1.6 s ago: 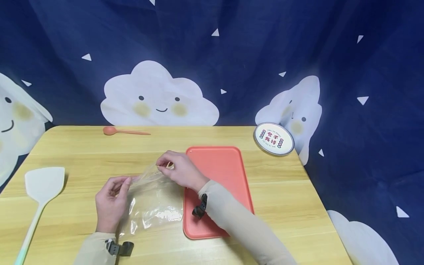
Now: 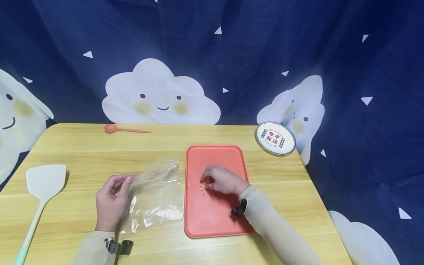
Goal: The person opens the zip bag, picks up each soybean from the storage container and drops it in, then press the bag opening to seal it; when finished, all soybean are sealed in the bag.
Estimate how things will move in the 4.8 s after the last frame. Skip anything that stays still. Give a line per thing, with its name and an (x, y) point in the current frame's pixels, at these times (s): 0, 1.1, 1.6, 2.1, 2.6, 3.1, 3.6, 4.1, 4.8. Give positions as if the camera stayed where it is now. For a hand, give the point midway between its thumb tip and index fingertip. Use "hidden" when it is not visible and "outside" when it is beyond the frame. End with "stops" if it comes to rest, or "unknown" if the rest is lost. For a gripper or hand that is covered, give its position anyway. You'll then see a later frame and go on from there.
soybean: (201, 184) (194, 167) (164, 164) (158, 169) hidden hidden hidden hidden hidden
soybean: (204, 193) (204, 193) (204, 193) (204, 193) (204, 193) (204, 193) (204, 193) (204, 192) (198, 174)
right hand: (201, 185) (192, 170) (163, 166) (157, 171) (183, 164) (201, 184) (203, 192) (203, 192) (196, 175)

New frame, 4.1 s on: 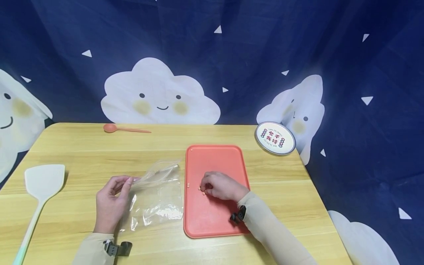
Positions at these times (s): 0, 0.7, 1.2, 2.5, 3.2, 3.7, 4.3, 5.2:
soybean: (204, 192) (198, 174) (167, 163) hidden hidden hidden hidden hidden
soybean: (204, 191) (204, 191) (204, 191) (204, 191) (203, 193) (203, 193) (190, 172) (159, 168)
right hand: (202, 192) (196, 175) (165, 164) (197, 180) (200, 196) (201, 196) (188, 174) (158, 170)

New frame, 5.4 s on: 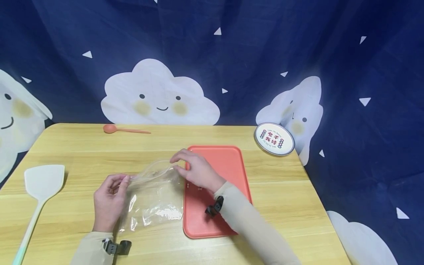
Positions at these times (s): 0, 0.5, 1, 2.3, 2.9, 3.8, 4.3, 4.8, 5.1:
soybean: (201, 186) (201, 186) (202, 186) (185, 161) (152, 170) hidden hidden hidden hidden
right hand: (170, 167) (198, 182) (200, 189) (183, 163) (150, 171) (191, 172) (197, 186) stops

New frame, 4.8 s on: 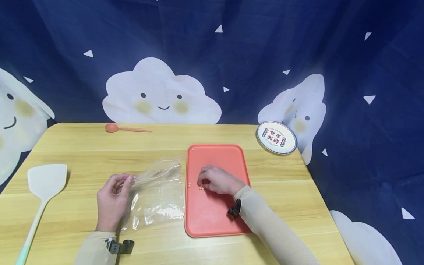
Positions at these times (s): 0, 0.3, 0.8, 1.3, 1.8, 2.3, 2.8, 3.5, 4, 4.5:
soybean: (202, 185) (203, 184) (190, 163) (159, 164) hidden hidden hidden hidden hidden hidden
soybean: (203, 188) (203, 188) (203, 188) (203, 188) (203, 188) (203, 188) (203, 188) (204, 184) (189, 168) (160, 165)
right hand: (200, 187) (201, 185) (187, 165) (156, 165) (167, 164) (194, 178) (199, 189) (203, 185) (187, 170) (158, 167)

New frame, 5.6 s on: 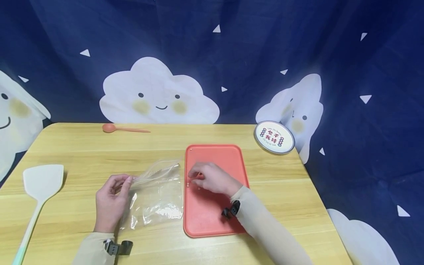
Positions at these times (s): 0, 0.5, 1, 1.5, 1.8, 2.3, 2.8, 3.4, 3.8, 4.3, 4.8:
soybean: (199, 188) (199, 188) (198, 188) (193, 173) (181, 168) (159, 167) hidden hidden hidden hidden hidden
right hand: (189, 181) (195, 190) (197, 191) (191, 175) (177, 170) (157, 169) (165, 166) (185, 181) (185, 185) (186, 186) (187, 188)

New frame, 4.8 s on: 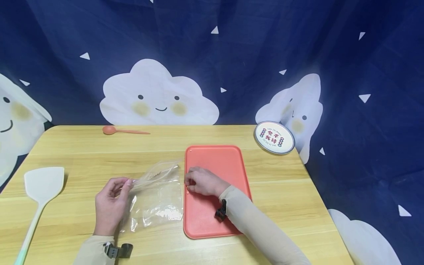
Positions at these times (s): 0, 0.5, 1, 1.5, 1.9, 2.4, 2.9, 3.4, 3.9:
soybean: (187, 185) (187, 174) (163, 163) (159, 167) hidden hidden hidden hidden hidden
soybean: (187, 188) (187, 188) (187, 188) (187, 188) (187, 188) (187, 188) (187, 199) (190, 193) (179, 174)
right hand: (187, 189) (185, 175) (161, 165) (157, 170) (180, 179) (186, 199) (186, 202) (189, 196) (176, 176)

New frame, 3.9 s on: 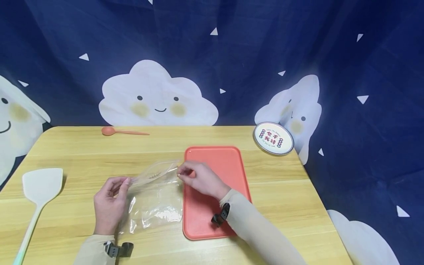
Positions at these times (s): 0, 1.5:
right hand: (176, 177) (186, 151)

